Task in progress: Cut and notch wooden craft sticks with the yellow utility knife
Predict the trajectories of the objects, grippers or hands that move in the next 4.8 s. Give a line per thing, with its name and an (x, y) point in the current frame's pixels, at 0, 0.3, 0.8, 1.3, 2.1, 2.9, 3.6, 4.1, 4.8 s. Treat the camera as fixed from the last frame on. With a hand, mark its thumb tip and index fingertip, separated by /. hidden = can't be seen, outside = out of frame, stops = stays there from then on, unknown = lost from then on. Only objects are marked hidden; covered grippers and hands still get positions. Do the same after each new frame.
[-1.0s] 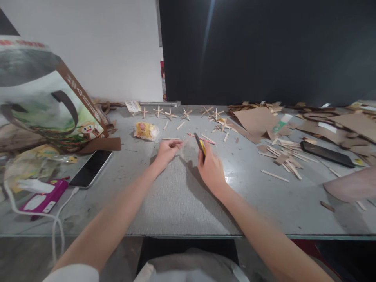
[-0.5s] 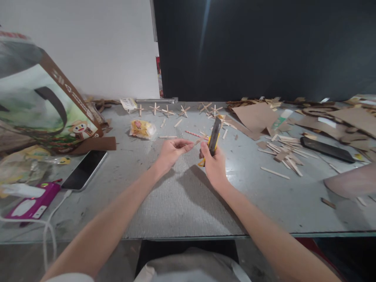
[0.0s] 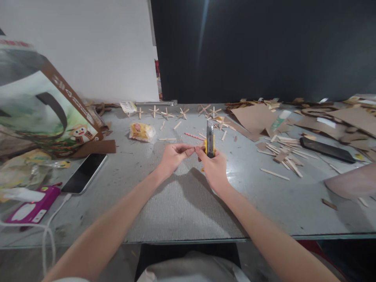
yellow utility knife: (210, 143) (210, 143) (216, 142) (189, 161) (192, 157) (191, 160) (189, 159) (188, 157) (186, 157)
short notched wooden craft stick: (194, 147) (196, 148) (192, 148) (190, 150) (186, 153) stops
left hand: (196, 150)/(195, 150) (196, 149)/(194, 149) (193, 150)/(190, 150) (195, 148)/(192, 154) (185, 154)/(185, 157) (182, 153)/(184, 156) stops
right hand: (196, 147)/(198, 154) (197, 147)/(200, 156) (204, 144)/(204, 149) (190, 160)/(187, 161) (194, 164)/(192, 152) (194, 165)/(191, 153) (192, 167)/(190, 154) (191, 169)/(190, 155) (191, 169)/(190, 154)

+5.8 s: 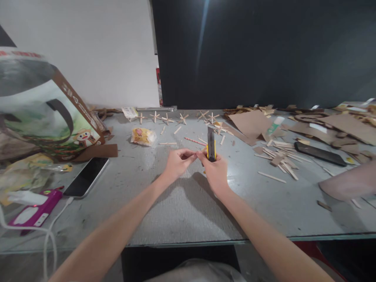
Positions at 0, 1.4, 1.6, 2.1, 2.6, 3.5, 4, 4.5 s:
yellow utility knife: (211, 147) (206, 147) (213, 146) (205, 148) (198, 156) stops
short notched wooden craft stick: (197, 154) (189, 164) (187, 161) (183, 153) (179, 138) (181, 137) stops
left hand: (199, 155)/(198, 156) (185, 154)/(186, 157) (190, 163)/(185, 163) (183, 154)/(183, 156) (183, 142)/(181, 141) (185, 142)/(181, 143) (184, 142)/(181, 145) (180, 140)/(181, 146)
right hand: (197, 151)/(201, 159) (200, 151)/(201, 157) (206, 149)/(206, 155) (200, 150)/(201, 157) (195, 157)/(192, 156) (197, 157)/(192, 157) (196, 158)/(192, 157) (195, 156)/(193, 163)

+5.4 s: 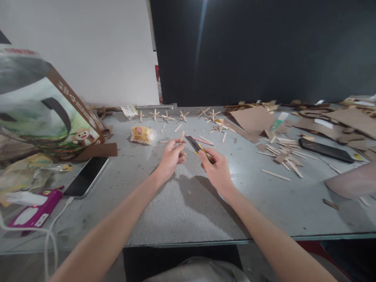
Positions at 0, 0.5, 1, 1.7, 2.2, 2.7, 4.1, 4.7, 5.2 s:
yellow utility knife: (201, 150) (201, 153) (200, 154) (196, 158) (196, 157) (196, 156) (194, 158) (196, 159) (199, 156)
short notched wooden craft stick: (182, 139) (182, 138) (184, 140) (183, 137) (183, 137) (181, 136) (181, 135) (182, 135) (175, 135)
left hand: (187, 142)/(184, 144) (190, 142)/(191, 144) (190, 143)/(193, 143) (186, 138)/(191, 141) (186, 137)/(191, 143) (186, 140)/(189, 140) (184, 137)/(190, 140) (185, 136)/(192, 140) (179, 134)/(174, 144)
right hand: (198, 151)/(198, 159) (198, 154)/(196, 161) (197, 155)/(198, 164) (193, 153)/(191, 164) (192, 154)/(191, 165) (194, 155)/(193, 165) (192, 155)/(190, 166) (193, 153)/(192, 165) (197, 150)/(195, 162)

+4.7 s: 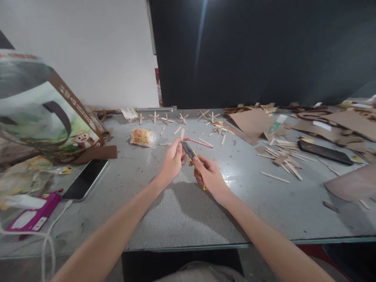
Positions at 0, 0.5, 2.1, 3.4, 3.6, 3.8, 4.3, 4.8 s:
short notched wooden craft stick: (182, 137) (174, 137) (184, 140) (179, 130) (179, 130) (178, 131) (182, 131) (186, 134)
short wooden craft stick: (167, 144) (167, 144) (167, 144) (187, 133) (187, 134) (186, 134) (188, 134) (188, 132)
left hand: (184, 139)/(191, 142) (178, 137)/(173, 146) (184, 141)/(182, 148) (183, 139)/(180, 141) (181, 140)/(179, 140) (180, 142)/(179, 140) (180, 143)/(183, 136) (184, 147)/(187, 139)
right hand: (192, 156)/(191, 167) (197, 152)/(194, 164) (192, 137)/(191, 143) (191, 137)/(188, 139) (190, 140)/(187, 141) stops

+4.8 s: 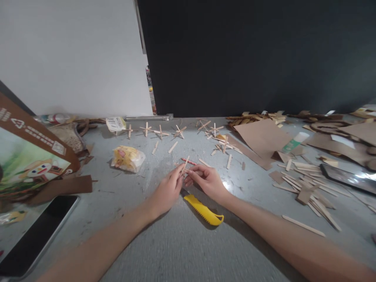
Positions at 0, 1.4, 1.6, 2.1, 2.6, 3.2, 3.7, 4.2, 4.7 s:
short notched wooden craft stick: (185, 165) (185, 169) (186, 168) (180, 172) (182, 167) (176, 162) (157, 154) stops
short wooden craft stick: (187, 174) (185, 173) (186, 173) (187, 175) (186, 173) (203, 163) (190, 170) (176, 166) (167, 167)
left hand: (182, 177)/(186, 165) (183, 179)/(189, 162) (183, 179)/(188, 163) (183, 181)/(192, 168) (183, 181)/(194, 175) (168, 174)/(175, 164) (188, 182)/(191, 170) (178, 174)/(180, 162) (168, 169)/(169, 165)
right hand: (188, 171)/(186, 175) (186, 173)/(186, 180) (186, 174)/(186, 180) (184, 175)/(188, 184) (188, 173)/(192, 187) (202, 158)/(200, 169) (186, 172)/(189, 178) (188, 169)/(188, 175) (189, 168)/(189, 174)

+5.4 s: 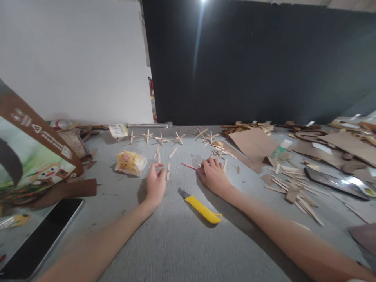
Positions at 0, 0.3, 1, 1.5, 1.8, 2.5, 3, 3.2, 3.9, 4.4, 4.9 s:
yellow utility knife: (201, 208) (201, 208) (201, 208) (201, 208) (202, 211) (218, 169) (231, 177) stops
short wooden craft stick: hidden hidden hidden (185, 180) (182, 175) (199, 202) (202, 201) (204, 201) (187, 183) stops
red and white striped pencil: (193, 167) (188, 177) (188, 177) (188, 177) (188, 177) (188, 177) (200, 181) (208, 179) (198, 178) (211, 170) (209, 183)
left hand: (164, 170)/(163, 167) (170, 171)/(171, 171) (176, 174)/(179, 172) (191, 184)/(190, 167) (188, 181)/(183, 163) (199, 208)/(205, 195) (204, 211)/(205, 206) (203, 210)/(204, 204) (191, 190)/(189, 185) (188, 195)/(188, 186) (187, 195)/(189, 178)
right hand: (201, 169)/(202, 168) (200, 173)/(200, 173) (197, 174)/(199, 181) (187, 180)/(189, 190) (187, 206)/(190, 199) (206, 170)/(201, 163) (199, 170)/(200, 170) (206, 170)/(202, 168) (202, 171)/(199, 168) (202, 168)/(199, 174) (193, 187)/(192, 188)

